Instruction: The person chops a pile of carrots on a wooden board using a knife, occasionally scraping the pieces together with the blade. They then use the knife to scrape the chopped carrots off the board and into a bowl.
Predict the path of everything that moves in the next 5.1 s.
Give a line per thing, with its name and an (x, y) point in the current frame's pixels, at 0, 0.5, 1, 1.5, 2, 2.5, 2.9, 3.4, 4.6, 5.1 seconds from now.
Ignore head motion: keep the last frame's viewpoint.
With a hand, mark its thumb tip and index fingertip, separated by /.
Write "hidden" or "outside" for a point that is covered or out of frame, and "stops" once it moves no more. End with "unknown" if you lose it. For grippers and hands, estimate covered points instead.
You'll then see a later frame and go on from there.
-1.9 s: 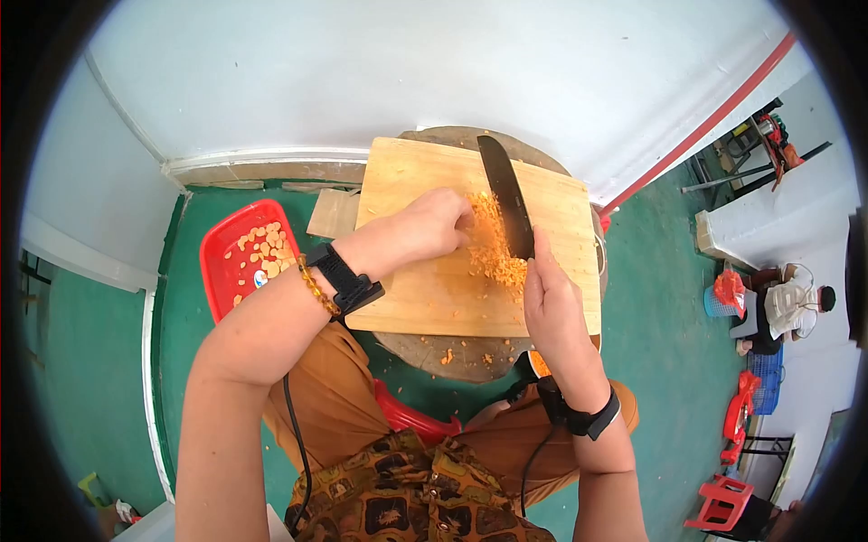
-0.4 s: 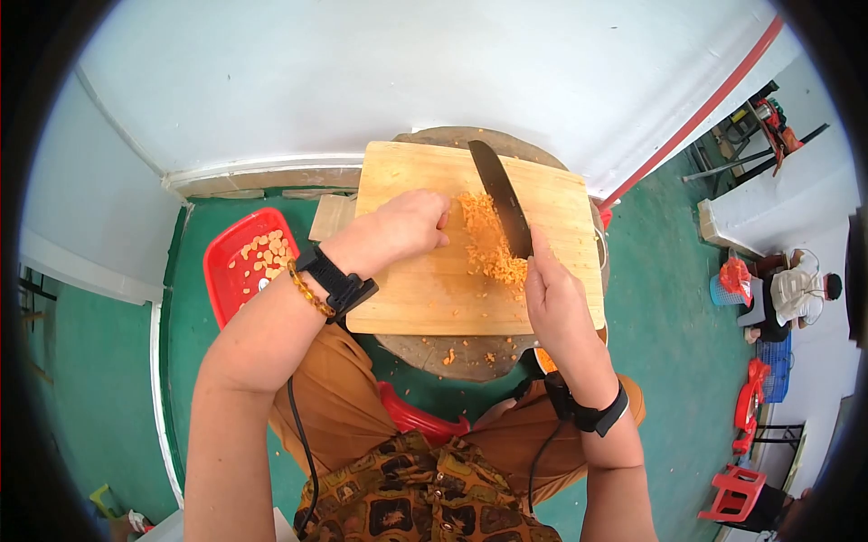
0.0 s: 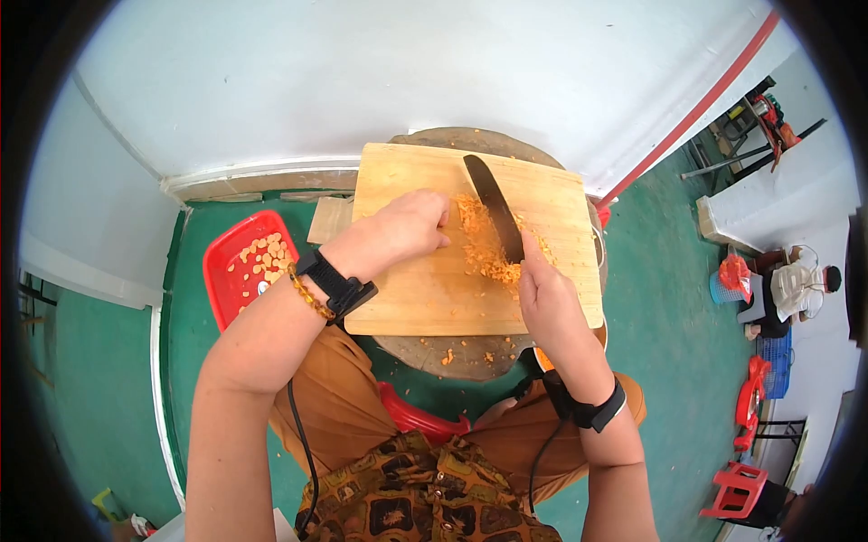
black kitchen knife: (499, 217) (510, 208) (506, 213) (501, 203) (491, 214) (482, 216) (482, 220) (477, 223) (471, 230) (419, 295)
pile of chopped carrot: (490, 244) (490, 244) (491, 250) (507, 236) stops
left hand: (441, 240)/(434, 223) (452, 233)/(448, 203) (472, 237)/(476, 221) (446, 191)/(446, 184) (435, 198)/(431, 185) (426, 196)/(425, 185) (413, 190)/(418, 182) (416, 187)/(414, 181) (409, 166)/(405, 166) (384, 141)/(382, 141)
right hand: (526, 272)/(530, 233) (536, 268)/(540, 227) (534, 271)/(536, 230) (529, 271)/(533, 228) (521, 276)/(523, 234) (512, 278)/(513, 235) (514, 282)/(515, 240) (511, 286)/(510, 244) (518, 299)/(513, 255) (484, 344)/(467, 306)

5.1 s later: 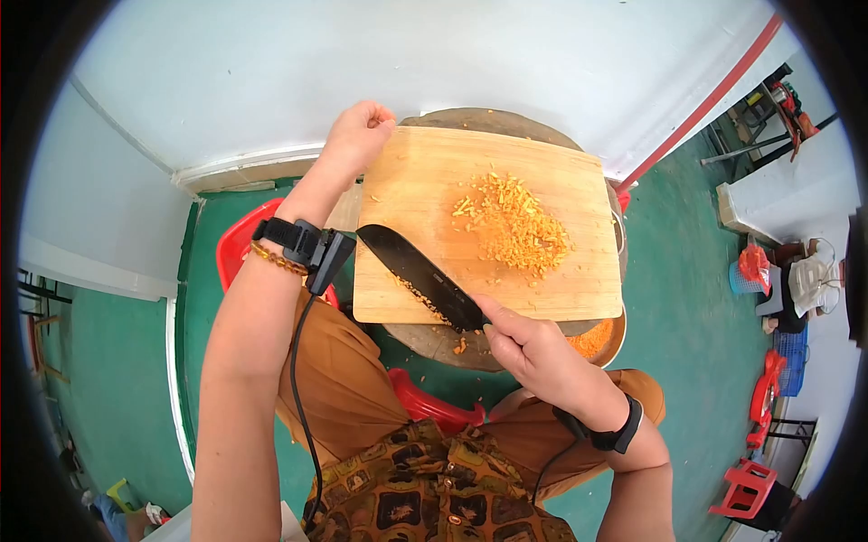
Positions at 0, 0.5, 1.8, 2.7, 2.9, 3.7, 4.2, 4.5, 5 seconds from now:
black kitchen knife: (429, 282) (513, 218) (500, 215) (519, 207) (517, 213) (558, 193) (525, 209) stops
pile of chopped carrot: (514, 226) (505, 235) (497, 238) (497, 238) (497, 238) (497, 238) (509, 234) stops
left hand: (391, 123)/(390, 123) (398, 131)/(398, 132) (413, 159)/(410, 158) stops
right hand: (496, 334)/(478, 293) (560, 278)/(552, 246) (546, 279)/(541, 235) (561, 276)/(556, 235) (562, 276)/(556, 234) (591, 236)/(594, 222) (575, 259)/(577, 244) (570, 260)/(574, 251) (560, 256)/(573, 257)

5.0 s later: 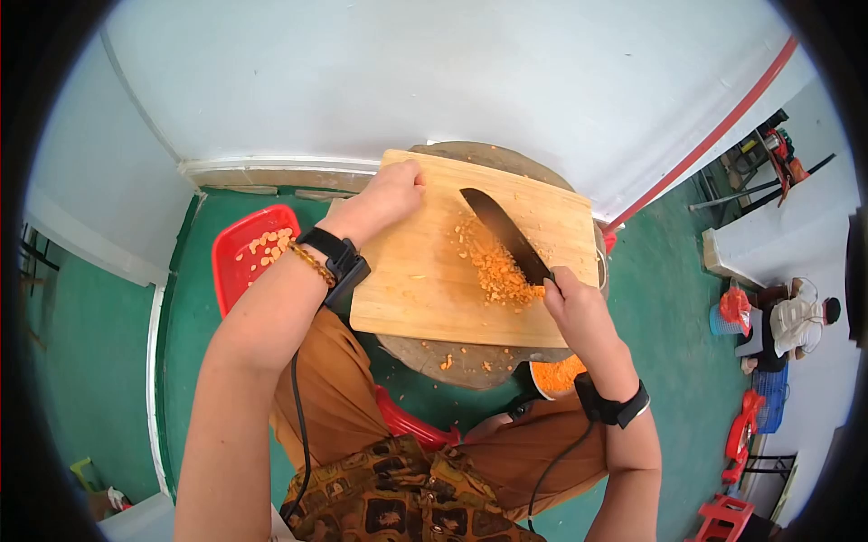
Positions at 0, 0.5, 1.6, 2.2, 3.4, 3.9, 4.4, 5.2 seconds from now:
black kitchen knife: (513, 241) (523, 226) (508, 220) (512, 237) (519, 242) (514, 249) (525, 242) (516, 253)
left hand: (420, 187)/(415, 186) (418, 186)/(413, 185) (467, 173)/(455, 178) (476, 218)/(462, 212) (480, 234)/(469, 227) (478, 239)/(467, 231) (483, 235)/(469, 229) (474, 245)/(464, 239)
right hand: (547, 285)/(559, 287) (559, 270)/(567, 275) (542, 242)/(569, 251) (534, 250)/(561, 257) (546, 247)/(556, 247) (542, 253)/(551, 253) (551, 249)/(560, 247) (545, 257)/(555, 256)

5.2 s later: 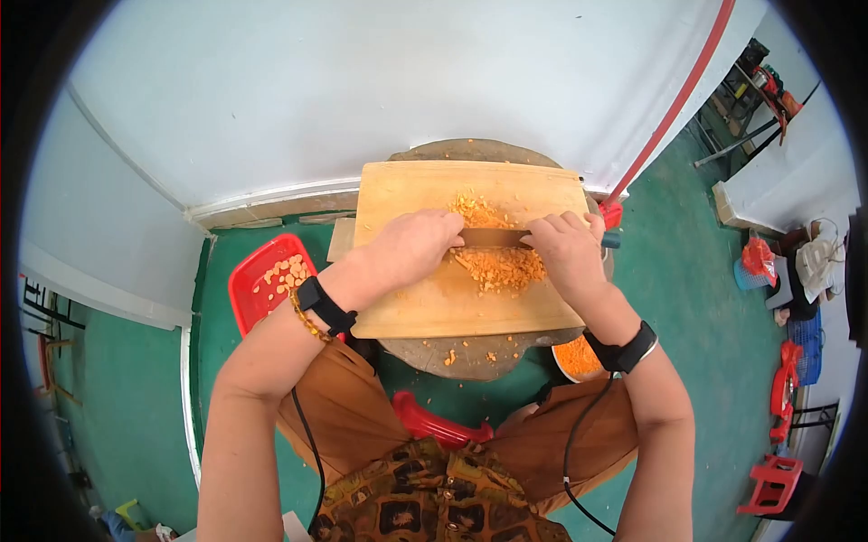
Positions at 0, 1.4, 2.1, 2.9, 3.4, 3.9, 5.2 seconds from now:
black kitchen knife: (499, 238) (500, 240) (498, 235) (498, 231) (499, 227) (502, 239) (501, 217)
left hand: (456, 239)/(445, 234) (454, 248)/(441, 243) (457, 234)/(443, 229) (456, 229)/(443, 222) (456, 228)/(441, 223) (453, 238)/(441, 230) (458, 217)/(441, 212)

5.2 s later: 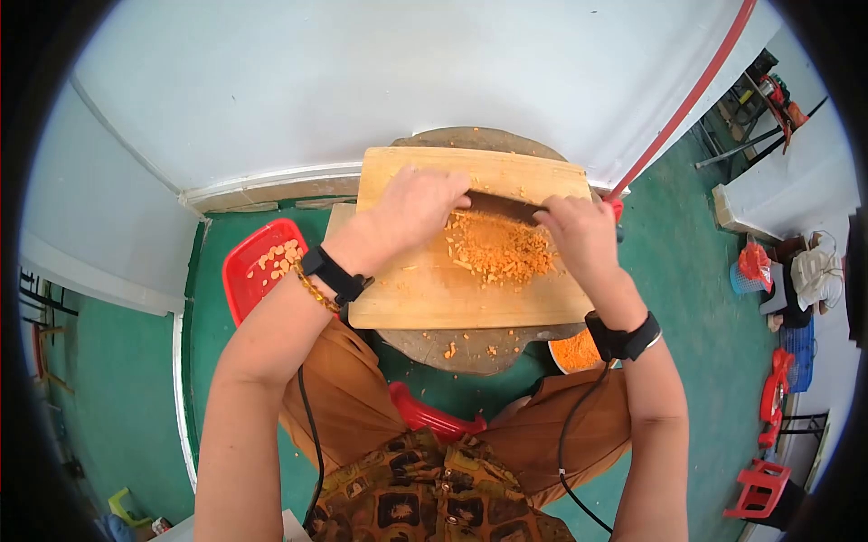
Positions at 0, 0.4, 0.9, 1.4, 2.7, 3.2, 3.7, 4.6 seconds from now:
black kitchen knife: (507, 209) (507, 207) (506, 203) (506, 194) (516, 164) (490, 192) (502, 199) (518, 189)
left hand: (463, 206)/(446, 201) (463, 198)/(445, 193) (466, 195)/(449, 188) (459, 189)/(446, 187) (437, 140)/(426, 140) (410, 142)/(401, 142) (413, 145)/(405, 145) (383, 131)/(383, 139)
right hand: (541, 216)/(556, 219) (540, 213)/(555, 216) (537, 211)/(555, 214) (537, 206)/(553, 208) (560, 184)/(571, 186) (540, 204)/(549, 203) (552, 214)/(563, 212) (542, 234)/(543, 238)

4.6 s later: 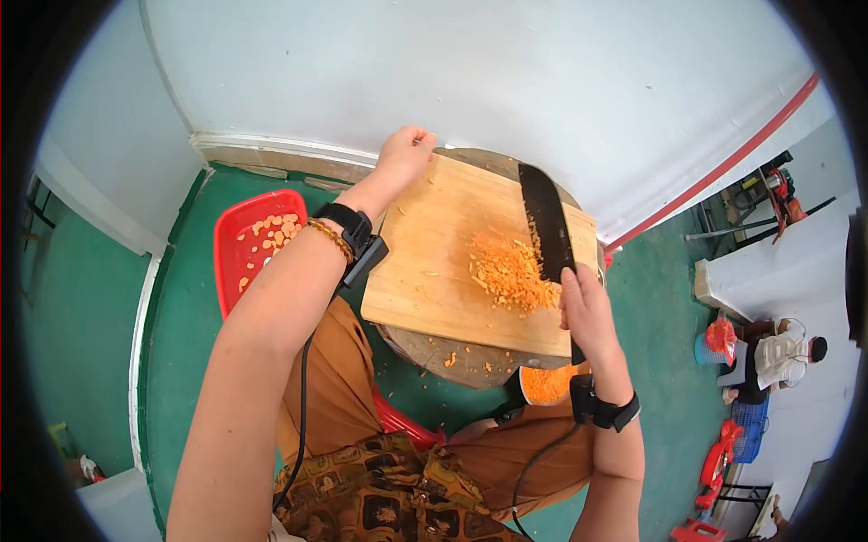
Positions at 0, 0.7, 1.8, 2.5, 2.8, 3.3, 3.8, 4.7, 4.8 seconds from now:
black kitchen knife: (548, 228) (532, 235) (521, 225) (535, 235) (534, 237) (526, 234) (530, 227) (527, 224) (517, 235)
left hand: (434, 136)/(429, 143) (455, 147)/(451, 154) (460, 170)/(455, 172) stops
right hand: (560, 272)/(557, 275) (549, 271)/(555, 276) (540, 263)/(545, 269) (560, 271)/(566, 279) (557, 274)/(563, 280) (550, 271)/(557, 278) (549, 270)/(557, 278) stops

